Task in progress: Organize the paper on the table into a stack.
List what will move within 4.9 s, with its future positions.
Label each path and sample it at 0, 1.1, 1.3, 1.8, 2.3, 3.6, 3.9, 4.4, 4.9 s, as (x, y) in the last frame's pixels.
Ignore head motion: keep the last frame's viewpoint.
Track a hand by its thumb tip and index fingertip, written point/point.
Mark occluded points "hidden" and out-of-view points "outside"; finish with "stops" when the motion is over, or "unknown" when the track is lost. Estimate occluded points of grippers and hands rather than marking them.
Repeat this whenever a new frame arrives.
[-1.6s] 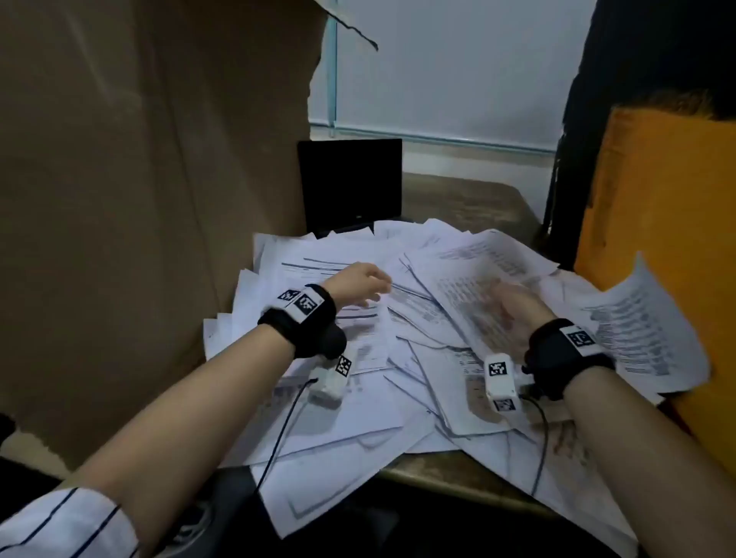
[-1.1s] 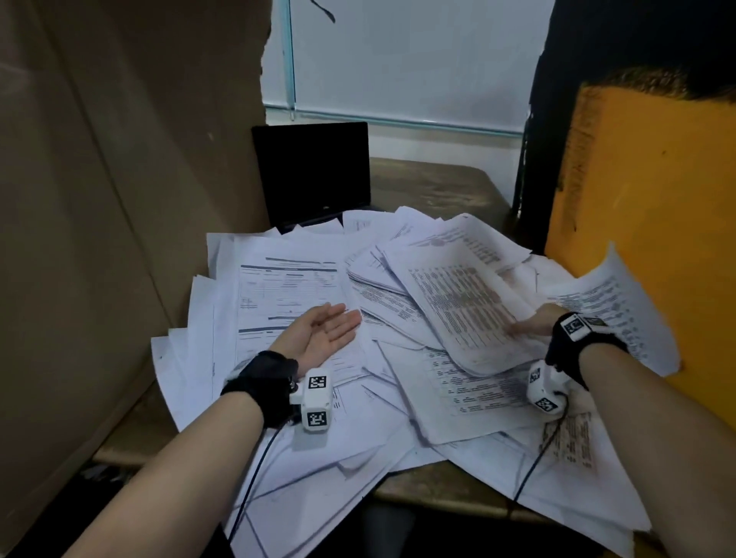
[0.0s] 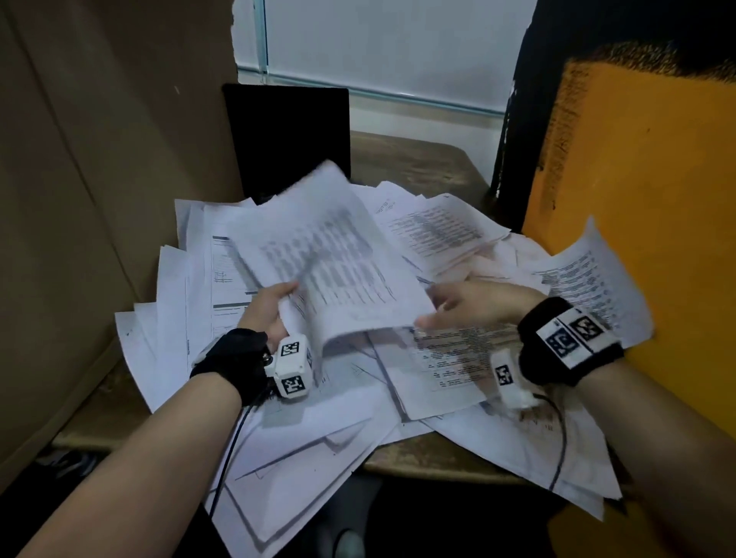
stack of printed papers: (328, 259) (371, 325) (375, 352) (388, 290) (403, 139) (325, 284) (322, 283) (341, 274) (329, 299)
printed sheet: (449, 368) (377, 136) (369, 275) (407, 274) hidden hidden hidden hidden hidden
printed sheet marked IT: hidden hidden hidden hidden hidden (385, 121) (324, 265) (341, 266) hidden
printed sheet: (437, 234) (437, 234) (437, 234) (437, 234) (437, 234) (437, 234) (437, 234) (450, 227) (344, 259)
left hand: (302, 286)/(319, 282) (314, 292)/(327, 303) (290, 272)/(330, 284) (337, 287)/(350, 266) (347, 170)/(335, 141) (283, 274)/(279, 291) (290, 273)/(297, 277) (288, 301)/(288, 286) (292, 269)/(298, 277)
right hand: (409, 325)/(417, 305) (464, 159)/(458, 159) (434, 288)/(443, 290) (442, 294)/(430, 300) (430, 200)/(427, 170) (415, 167)/(396, 171) (313, 328)/(310, 329) (430, 258)/(429, 254) (367, 336)/(347, 310)

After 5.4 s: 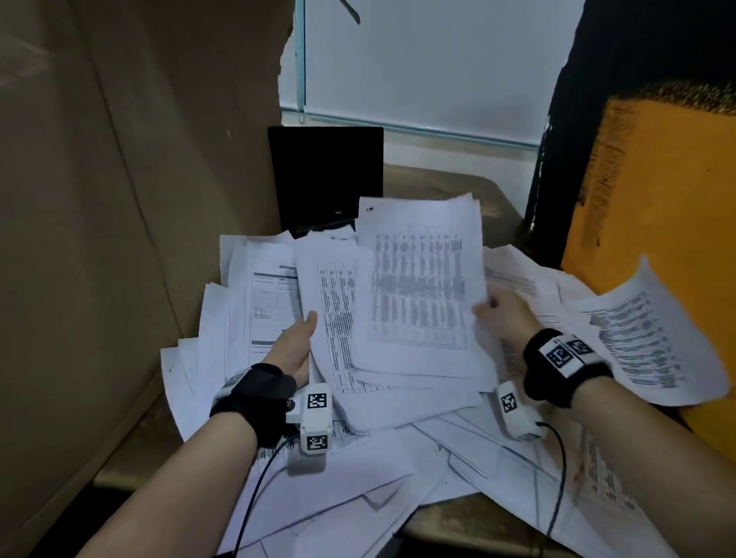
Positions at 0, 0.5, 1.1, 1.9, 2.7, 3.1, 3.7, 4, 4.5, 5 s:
stack of printed papers: (374, 339) (392, 327) (437, 279) (446, 256) (374, 310) (357, 330) (364, 296) (374, 294) (381, 361) (397, 329)
printed sheet: hidden hidden hidden hidden (496, 223) (400, 309) (368, 291) hidden hidden hidden
printed sheet: hidden hidden hidden hidden (531, 350) (531, 350) (495, 341) (508, 280) (376, 292) hidden
printed sheet: hidden hidden hidden hidden hidden hidden hidden (489, 363) (489, 363) (521, 349)
left hand: (315, 310)/(318, 315) (350, 311)/(338, 289) (364, 190)/(362, 179) (408, 265)/(398, 270) (356, 336)/(358, 339) (325, 301)/(342, 320) (337, 317)/(346, 315) (354, 329)/(368, 324) (351, 308)/(364, 312) (356, 334)/(356, 310)
right hand: (475, 310)/(473, 312) (443, 327)/(449, 314) (499, 252)/(495, 212) (468, 280)/(467, 277) (554, 248)/(574, 238) (429, 358)/(420, 353) (495, 395)/(477, 332) (513, 300)/(522, 286) (373, 323)/(384, 307) (547, 369)/(576, 378)

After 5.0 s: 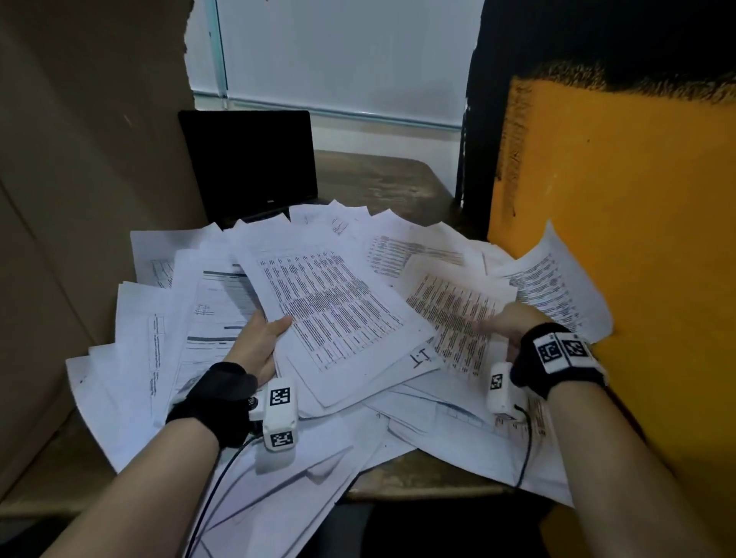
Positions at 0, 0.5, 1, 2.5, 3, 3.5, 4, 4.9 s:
stack of printed papers: (333, 311) (351, 323) (357, 329) (358, 323) (364, 316) (371, 313) (399, 296) (355, 262)
printed sheet: (451, 316) (470, 155) (357, 314) hidden hidden hidden hidden hidden
printed form sheet: (219, 316) (219, 316) (219, 316) (219, 316) (219, 316) (219, 316) (271, 320) hidden
left hand: (292, 320)/(291, 296) (306, 319)/(305, 309) (297, 294)/(301, 302) (316, 315)/(303, 335) (306, 311)/(301, 318) (325, 303)/(319, 326) (226, 318)/(212, 314) (281, 292)/(285, 267)
right hand: (474, 331)/(498, 335) (519, 166)/(517, 185) (395, 289)/(400, 292) (392, 323)/(411, 321) (416, 322)/(411, 329) (419, 328)/(414, 326) (447, 329)/(427, 309) (401, 273)/(396, 274)

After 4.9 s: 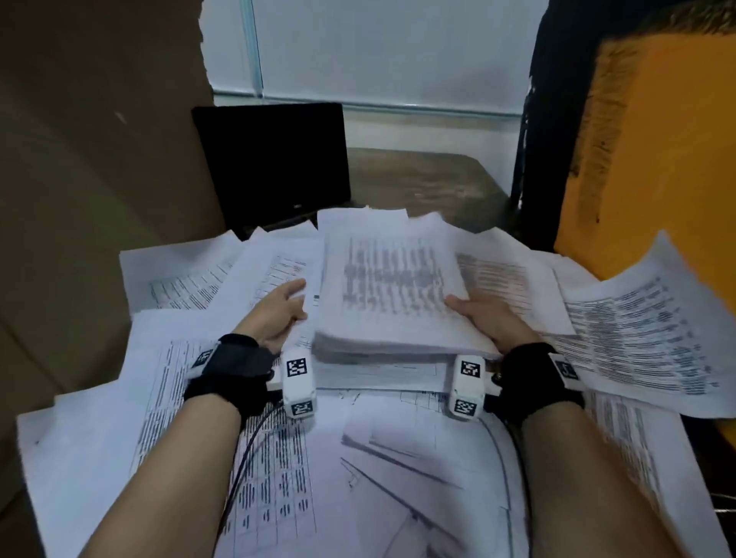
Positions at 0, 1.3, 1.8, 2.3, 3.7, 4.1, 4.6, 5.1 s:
stack of printed papers: (389, 282) (373, 293) (377, 311) (384, 335) (389, 315) (335, 241) (374, 289) (381, 306)
printed sheet: (506, 282) (519, 275) (451, 268) (386, 262) hidden hidden hidden hidden
printed sheet: hidden hidden hidden hidden (477, 270) (455, 288) (583, 152) (381, 295)
left hand: (299, 317)/(306, 286) (320, 307)/(325, 296) (328, 320)/(335, 302) (330, 313)/(339, 297) (332, 318)/(339, 298) (308, 290)/(319, 276) (321, 309)/(326, 294) (313, 271)/(321, 294)
right hand: (447, 297)/(440, 298) (579, 267)/(575, 249) unknown

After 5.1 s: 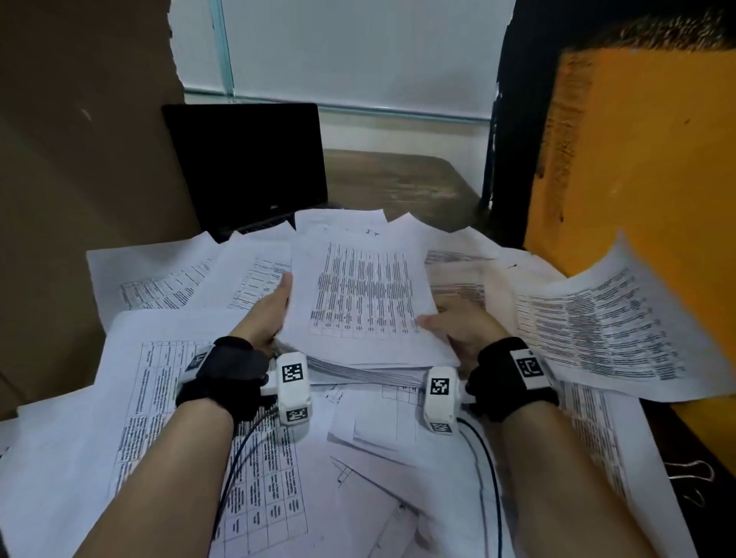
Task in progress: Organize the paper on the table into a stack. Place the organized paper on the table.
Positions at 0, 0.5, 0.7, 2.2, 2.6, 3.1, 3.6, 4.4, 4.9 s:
stack of printed papers: (362, 305) (408, 214) (416, 166) (425, 257) (427, 267) (430, 270) (428, 264) stops
left hand: (294, 271)/(302, 295) (337, 238)/(325, 217) (320, 159)/(321, 144) (364, 189)/(358, 169) (385, 197)/(380, 170) (379, 204)/(376, 182) (378, 202)/(366, 200) (360, 195)/(363, 185) (354, 192)/(352, 191)
right hand: (416, 325)/(410, 318) (434, 251)/(437, 245) (465, 199)/(467, 185) (531, 144)/(605, 116) (477, 163)/(466, 28) (489, 158)/(482, 15) (549, 172)/(559, 94) (560, 115)/(541, 69) (503, 129)/(514, 130)

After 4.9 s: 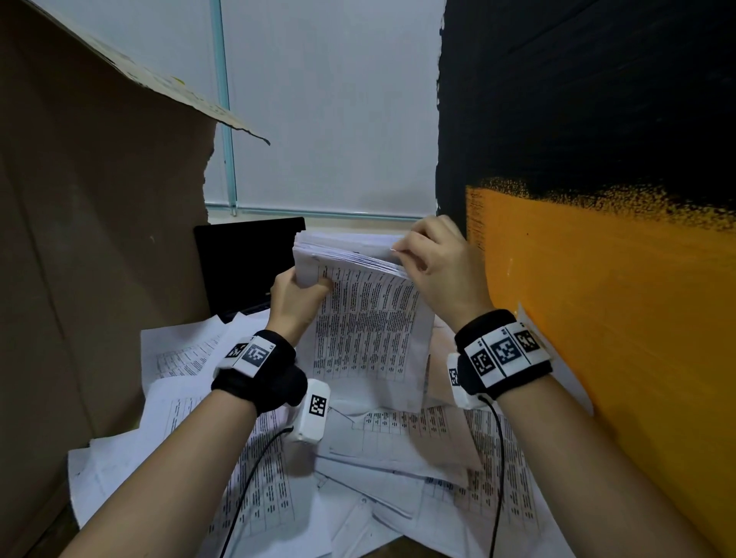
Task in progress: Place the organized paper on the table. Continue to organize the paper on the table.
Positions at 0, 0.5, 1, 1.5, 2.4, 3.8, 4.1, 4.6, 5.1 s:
stack of printed papers: (368, 320) (367, 320) (367, 321) (367, 321) (365, 319) (371, 325) (370, 340) (392, 407) (404, 407)
sheets printed with tables: (227, 460) (227, 460) (227, 460) (227, 460) (227, 460) (227, 460) (227, 460) (198, 503) (231, 505)
left hand: (326, 282)/(324, 282) (326, 283)/(328, 278) (323, 283)/(325, 278) (326, 283)/(328, 273) (322, 282)/(324, 273) (315, 310)/(314, 313) (322, 334)/(315, 344) (187, 430)/(126, 429) (173, 454)/(167, 471)
right hand: (396, 251)/(402, 251) (396, 239)/(390, 243) (397, 232)/(394, 242) (398, 241)/(395, 238) (390, 233)/(385, 246) (383, 381)/(390, 366) (404, 345)/(406, 326) (400, 382)/(412, 357) (284, 479)/(307, 441)

